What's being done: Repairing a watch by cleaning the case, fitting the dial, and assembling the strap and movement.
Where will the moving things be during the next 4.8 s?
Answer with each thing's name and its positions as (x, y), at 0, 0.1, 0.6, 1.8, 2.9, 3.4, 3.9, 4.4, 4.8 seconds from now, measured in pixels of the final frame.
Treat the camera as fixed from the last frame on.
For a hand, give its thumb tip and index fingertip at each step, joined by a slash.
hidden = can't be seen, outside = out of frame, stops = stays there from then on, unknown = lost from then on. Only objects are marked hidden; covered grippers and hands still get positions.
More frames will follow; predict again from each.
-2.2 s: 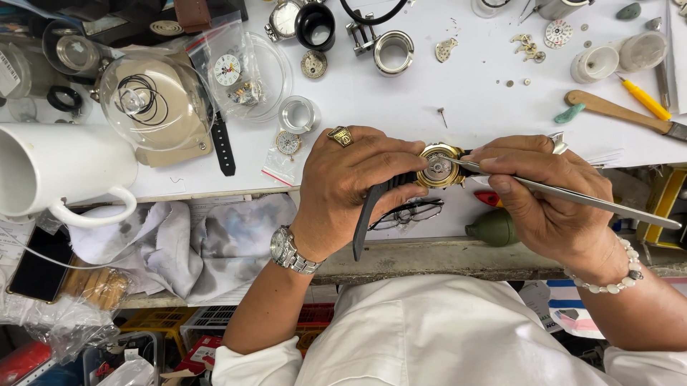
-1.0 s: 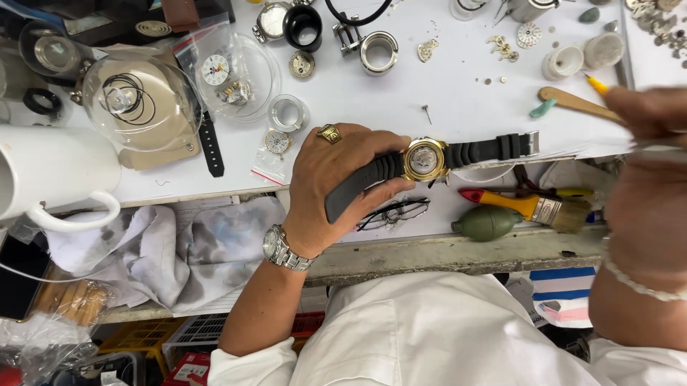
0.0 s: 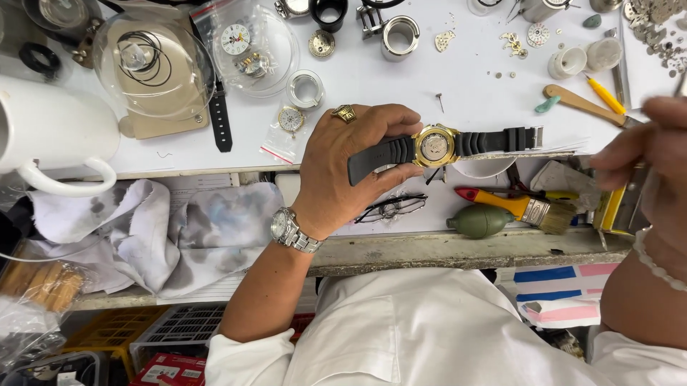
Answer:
long steel tweezers: (680, 88) (662, 99) (562, 110) (534, 117) (603, 163) (589, 127) (621, 179) (576, 176) (570, 179)
left hand: (429, 171)/(410, 124) (428, 172)/(409, 128) (426, 162)/(405, 134) (425, 165)/(403, 136) (429, 170)/(411, 125) (438, 169)/(410, 117) (430, 169)/(407, 116) (432, 155)/(409, 114) (426, 131)/(409, 122)
right hand: (667, 154)/(641, 118) outside/(648, 130) (519, 120)/(507, 110) (477, 125)/(468, 116) (637, 169)/(622, 139) (557, 138)/(606, 95) (643, 181)/(622, 157) (516, 168)/(508, 159) (505, 168)/(496, 160)

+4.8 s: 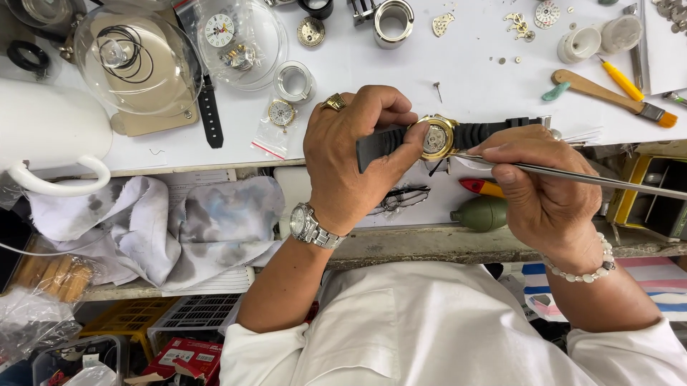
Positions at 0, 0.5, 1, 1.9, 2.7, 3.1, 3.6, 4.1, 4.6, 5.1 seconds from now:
gold watch with black strap: (435, 138) (431, 136) (431, 136) (430, 140) (431, 141) (441, 144) (448, 148) (439, 143) (376, 217) (362, 257)
long steel tweezers: (574, 175) (550, 163) (548, 171) (555, 158) (574, 160) outside (636, 137) (653, 164) (624, 161) (554, 222)
teal cleaning putty: (555, 91) (555, 91) (555, 91) (555, 91) (555, 91) (555, 91) (555, 91) (555, 91) (555, 91) (571, 126)
left hand: (420, 124)/(400, 115) (420, 121)/(401, 118) (421, 120)/(401, 118) (422, 130)/(404, 118) (425, 137)/(402, 110) (386, 185)/(278, 126) (344, 218)/(281, 191) (397, 173)/(396, 169) (312, 231)/(323, 220) (321, 232)/(334, 229)
right hand: (503, 163)/(495, 154) (482, 155)/(472, 148) (475, 157)/(469, 151) (482, 148)/(473, 140) (495, 145)/(485, 137) (609, 131)/(590, 115) (574, 111)/(583, 98) (607, 118)/(620, 110) (599, 91)/(588, 84) (573, 160)/(562, 138)

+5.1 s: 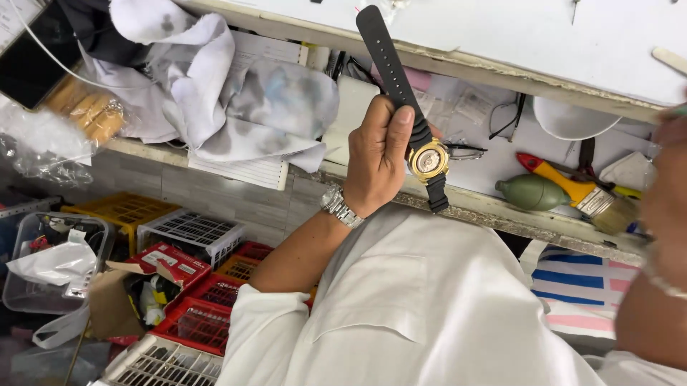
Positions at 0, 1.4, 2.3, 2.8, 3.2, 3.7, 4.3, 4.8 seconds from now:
gold watch with black strap: (428, 161) (472, 163) (462, 173) (466, 174) (465, 175) (463, 173) stops
teal cleaning putty: (674, 112) (519, 202) (467, 171) (475, 175) (486, 176) (472, 173) stops
left hand: (406, 111)/(409, 123) (477, 94)/(495, 128) (467, 108)/(484, 142) (473, 108)/(488, 144) (474, 110)/(490, 144) (474, 106)/(487, 142) stops
right hand: (651, 157)/(652, 128) (525, 188)/(535, 178) (480, 167)/(480, 164) (486, 171)/(486, 167) (501, 172)/(496, 164) (482, 170)/(482, 166) (480, 169)/(484, 164) (485, 169)/(487, 170)

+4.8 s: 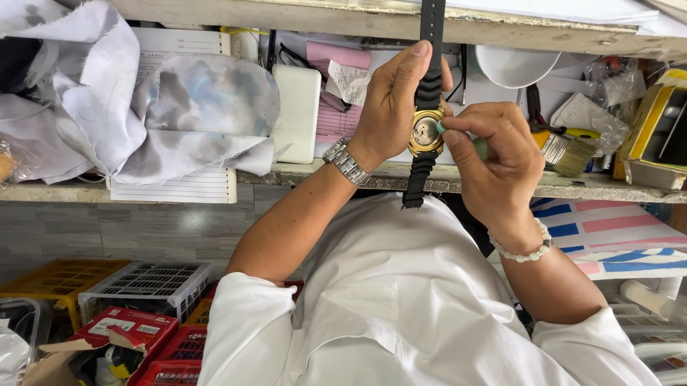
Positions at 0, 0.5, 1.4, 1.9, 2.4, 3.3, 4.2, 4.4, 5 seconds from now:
left hand: (422, 45)/(445, 90) (417, 43)/(441, 87) (432, 53)/(447, 97) (437, 55)/(446, 99) (435, 55)/(445, 99) (445, 58)/(455, 102) (442, 47)/(448, 97) (443, 47)/(448, 97) (450, 51)/(453, 99)
right hand: (448, 126)/(451, 125) (462, 121)/(461, 116) (455, 124)/(454, 123) (446, 127)/(443, 124) (440, 125)/(436, 124) (447, 133)/(442, 130) (444, 136)/(438, 135) (457, 133)/(453, 130) (444, 142)/(439, 140)

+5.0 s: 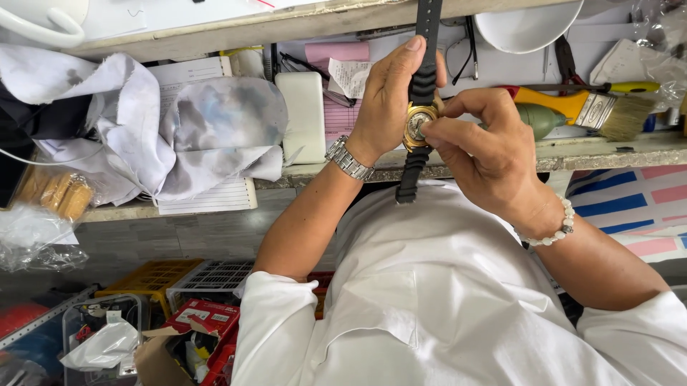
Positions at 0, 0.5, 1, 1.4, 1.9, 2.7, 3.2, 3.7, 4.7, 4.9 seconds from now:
gold watch with black strap: (421, 127) (408, 107) (395, 6) outside outside stops
teal cleaning putty: (425, 129) outside outside outside stops
watch crown with stem: hidden outside outside outside outside outside outside outside (495, 81) (500, 79)
left hand: (417, 40)/(437, 86) (370, 31)/(417, 51) outside outside outside outside (427, 36)/(405, 6) (431, 17)/outside (490, 72)/(486, 74) (498, 68)/(493, 71)
right hand: (437, 130)/(429, 130) outside outside (459, 31)/outside outside outside outside outside (492, 92)/(533, 50) (504, 84)/(528, 59)

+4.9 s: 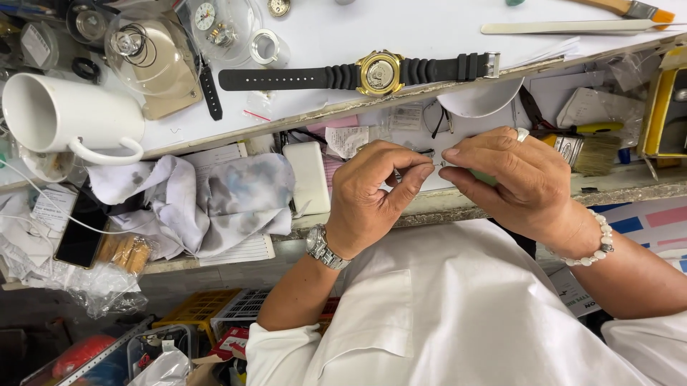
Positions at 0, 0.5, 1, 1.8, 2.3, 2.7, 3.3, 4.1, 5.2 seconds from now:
watch crown with stem: (439, 164) (447, 163) hidden hidden (467, 130) (468, 133) (465, 132) stops
small silver screwdriver: hidden hidden hidden outside (561, 172) (494, 173) (490, 170) stops
left hand: (425, 167)/(425, 166) (440, 164)/(439, 158) (450, 146)/(450, 143) (460, 146)/(456, 138) (454, 137)/(451, 131) (453, 138)/(447, 136) (451, 138)/(451, 136) (455, 137)/(455, 131) (453, 132)/(453, 129)
right hand: (441, 169)/(450, 155) (454, 165)/(461, 158) (504, 146)/(511, 137) outside (556, 172)/(567, 173) (499, 179)/(499, 181) (489, 180)/(485, 180) (492, 180)/(489, 180) (491, 181)/(485, 185)

